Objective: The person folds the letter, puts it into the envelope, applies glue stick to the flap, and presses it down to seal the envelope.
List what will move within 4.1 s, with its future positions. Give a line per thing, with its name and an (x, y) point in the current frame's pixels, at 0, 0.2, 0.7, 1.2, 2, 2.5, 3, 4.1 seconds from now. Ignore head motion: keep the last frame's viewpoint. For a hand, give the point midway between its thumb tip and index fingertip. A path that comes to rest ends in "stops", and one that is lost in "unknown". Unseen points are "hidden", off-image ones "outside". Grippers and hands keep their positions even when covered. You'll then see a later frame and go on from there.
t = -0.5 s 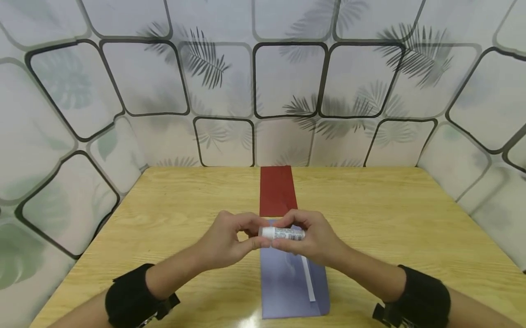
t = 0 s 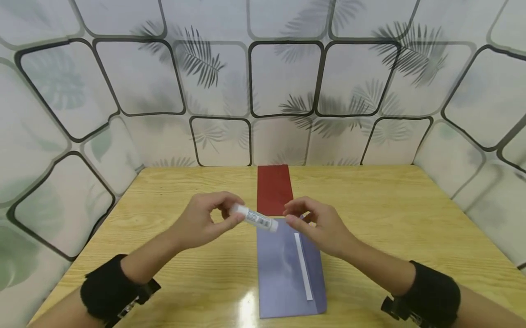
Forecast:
white glue stick: (256, 219) (223, 204) (189, 203) stops
lavender envelope: (289, 268) (289, 268) (290, 267) (291, 268) (283, 279) (281, 279) stops
left hand: (242, 213) (219, 200) (189, 197) (192, 197) (256, 260) (261, 259) stops
right hand: (285, 217) (303, 219) (315, 246) (314, 242) (280, 252) (280, 270) (295, 277) (281, 276)

